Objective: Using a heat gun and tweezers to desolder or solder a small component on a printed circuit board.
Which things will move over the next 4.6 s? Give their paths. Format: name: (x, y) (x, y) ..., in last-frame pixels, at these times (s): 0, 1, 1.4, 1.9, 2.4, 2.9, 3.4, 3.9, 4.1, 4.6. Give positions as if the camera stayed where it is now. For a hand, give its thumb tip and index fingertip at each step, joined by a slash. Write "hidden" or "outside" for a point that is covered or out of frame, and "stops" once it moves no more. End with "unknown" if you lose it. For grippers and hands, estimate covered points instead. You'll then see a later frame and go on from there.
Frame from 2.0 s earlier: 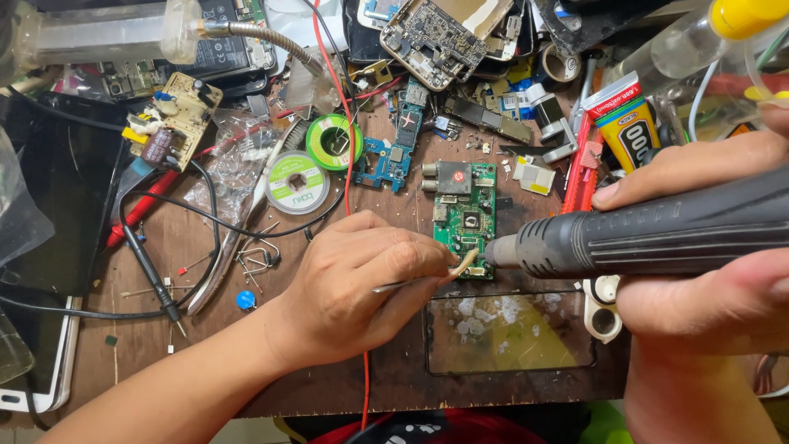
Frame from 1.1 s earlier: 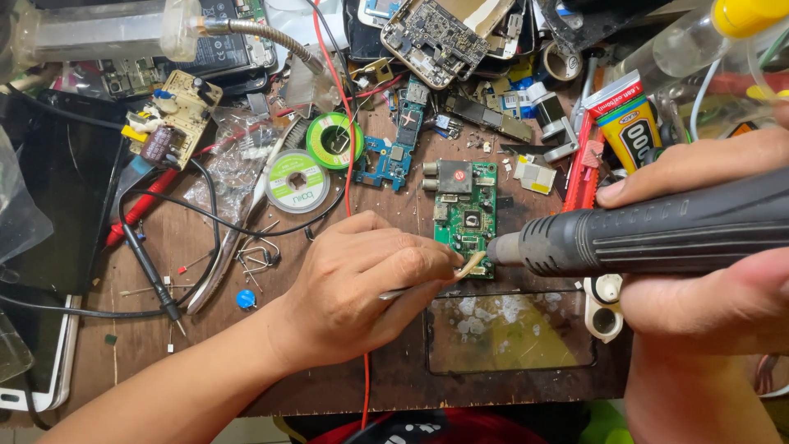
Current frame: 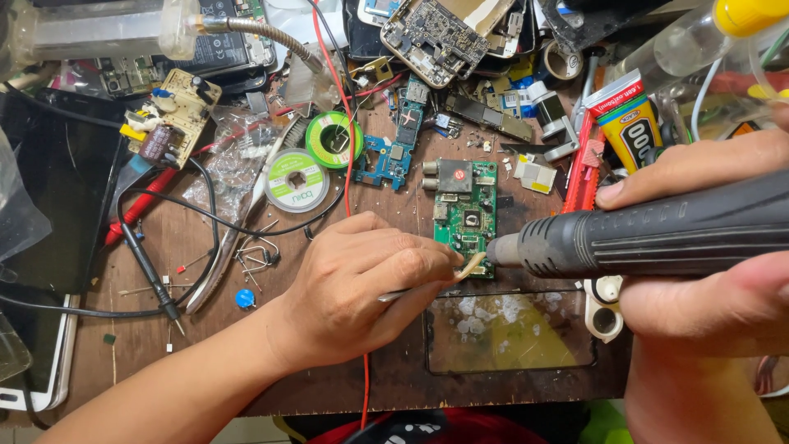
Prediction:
right hand: outside/(626, 211) outside/(626, 210) (787, 262)/(623, 209) outside/(625, 211) (785, 256)/(621, 208) (786, 257)/(624, 211) (786, 257)/(622, 209) (777, 252)/(623, 206) (775, 254)/(624, 207) (770, 249)/(621, 206)

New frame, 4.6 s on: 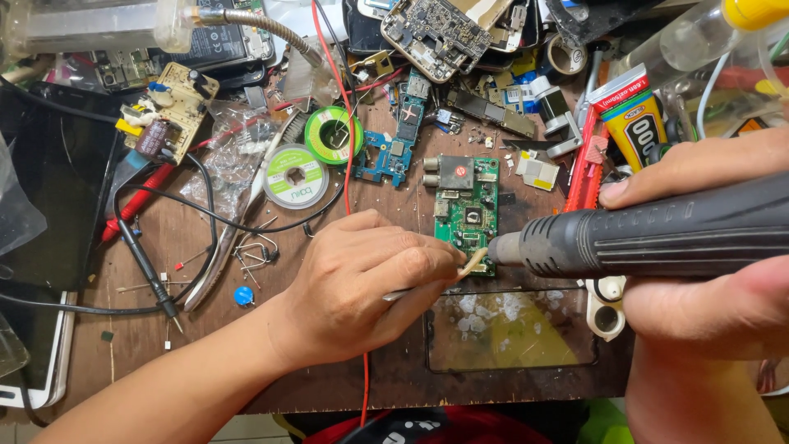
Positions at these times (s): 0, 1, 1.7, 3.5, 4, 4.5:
metal tweezers: (422, 286) (411, 282) (402, 282) (380, 286) (389, 291) (394, 297)
left hand: (453, 266)/(450, 268) (445, 270)/(442, 265) (446, 274)/(436, 265) (433, 274)/(415, 274) (436, 279)/(422, 272) (436, 282)/(421, 277)
right hand: (784, 248)/(626, 203) (782, 255)/(627, 204) outside/(627, 214) unknown

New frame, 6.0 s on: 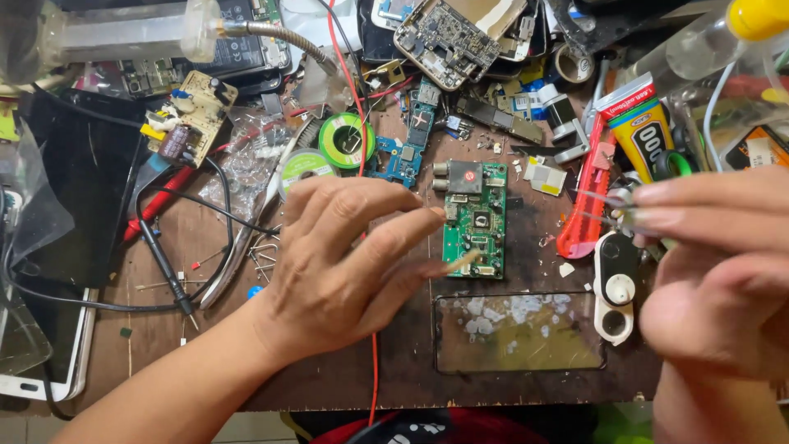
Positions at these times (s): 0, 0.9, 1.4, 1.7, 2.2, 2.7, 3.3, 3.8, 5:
metal tweezers: (623, 202) (597, 232) (591, 237) (587, 241) (582, 242) (583, 247) (589, 250) (578, 256) (596, 230)
left hand: (445, 271)/(443, 216) (423, 243)/(417, 229) (426, 245)/(419, 230) (427, 245)/(417, 231) (427, 246)/(415, 234) (428, 244)/(415, 234) (427, 246)/(413, 236) (427, 246)/(411, 237) (436, 233)/(422, 229)
right hand: (720, 277)/(652, 240) (528, 240)/(529, 230) (523, 244)/(522, 239) (523, 247)/(521, 242) (520, 251)/(519, 244) (519, 255)/(516, 248) (524, 259)/(520, 252) (524, 259)/(513, 257) (538, 239)/(541, 223)

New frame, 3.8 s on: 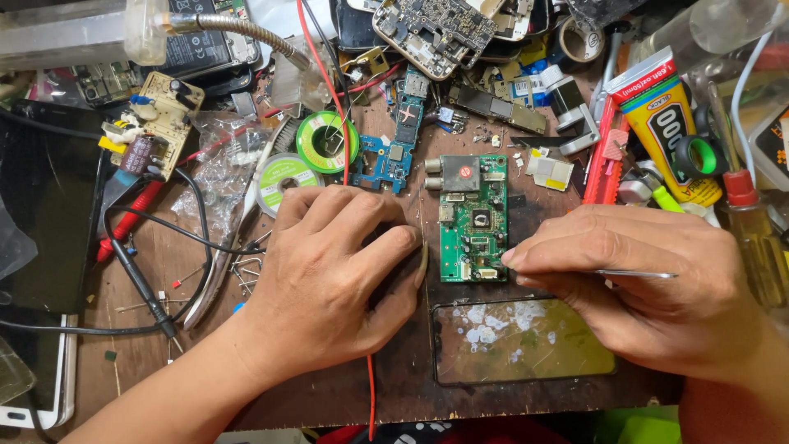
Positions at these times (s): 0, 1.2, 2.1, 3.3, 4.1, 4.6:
metal tweezers: (589, 271) (610, 240) (612, 248) (608, 243) stops
left hand: (421, 259)/(403, 251) (430, 245)/(415, 241) (427, 244)/(411, 244) stops
right hand: (528, 273)/(516, 272) (543, 250)/(547, 234) (543, 259)/(543, 245) (548, 247)/(543, 238) stops

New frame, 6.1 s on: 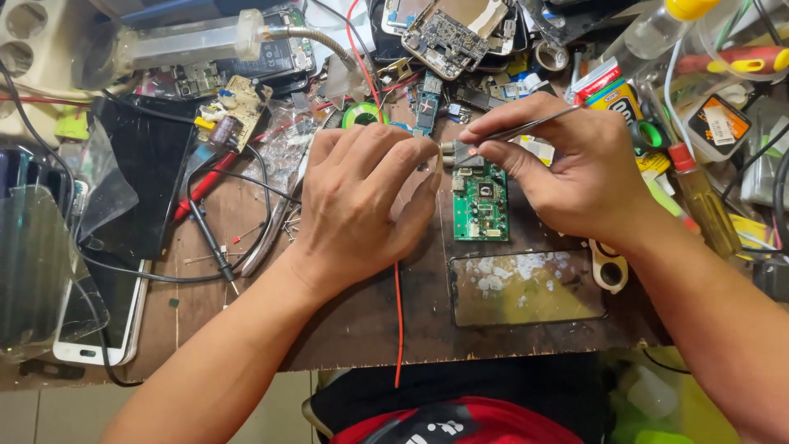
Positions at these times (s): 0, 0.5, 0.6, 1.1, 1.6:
metal tweezers: (520, 130) (491, 144) (486, 177) (497, 280) (620, 216)
left hand: (433, 166)/(431, 155) (401, 144)/(401, 127) (396, 142)/(396, 124) (403, 140)/(397, 122) (422, 157)/(410, 140)
right hand: (482, 144)/(477, 128) (462, 165)/(450, 163) (459, 187)/(446, 188) (501, 247)/(457, 266) (544, 228)/(523, 211)

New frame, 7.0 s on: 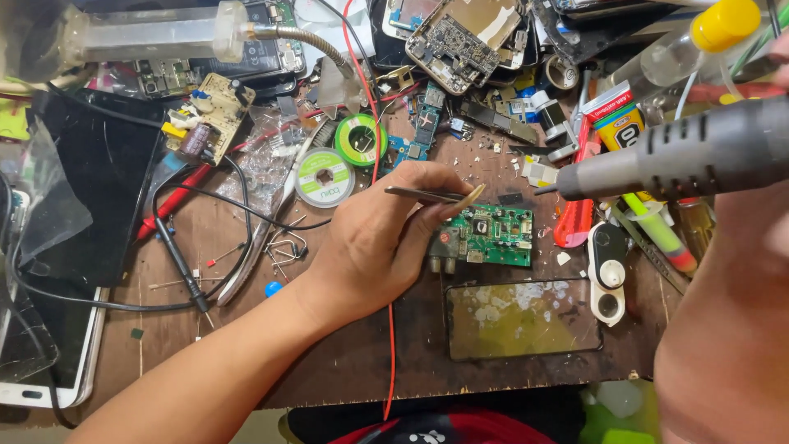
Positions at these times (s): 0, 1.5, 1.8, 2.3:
black heat gun: hidden (699, 171) (690, 171) (669, 169)
metal tweezers: (427, 196) (447, 207) (430, 219) (432, 217)
left hand: (442, 205)/(453, 187) (481, 206)/(484, 193) (459, 225)/(461, 206) (452, 229)/(450, 208)

